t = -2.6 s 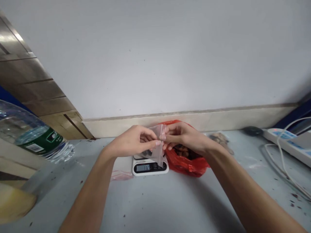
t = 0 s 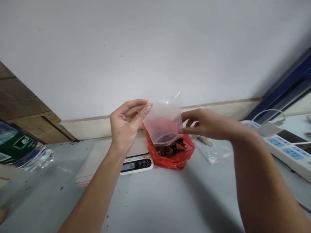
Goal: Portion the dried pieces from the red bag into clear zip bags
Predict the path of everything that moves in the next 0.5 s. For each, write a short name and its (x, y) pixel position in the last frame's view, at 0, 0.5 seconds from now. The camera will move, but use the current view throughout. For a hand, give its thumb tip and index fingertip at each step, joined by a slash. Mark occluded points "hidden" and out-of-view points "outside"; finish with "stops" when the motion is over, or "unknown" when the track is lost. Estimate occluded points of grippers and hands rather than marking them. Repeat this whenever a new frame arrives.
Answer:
clear zip bag: (163, 120) (151, 125)
left hand: (152, 107)/(146, 104) (136, 110)/(131, 107)
right hand: (176, 132)/(175, 130) (159, 122)/(168, 118)

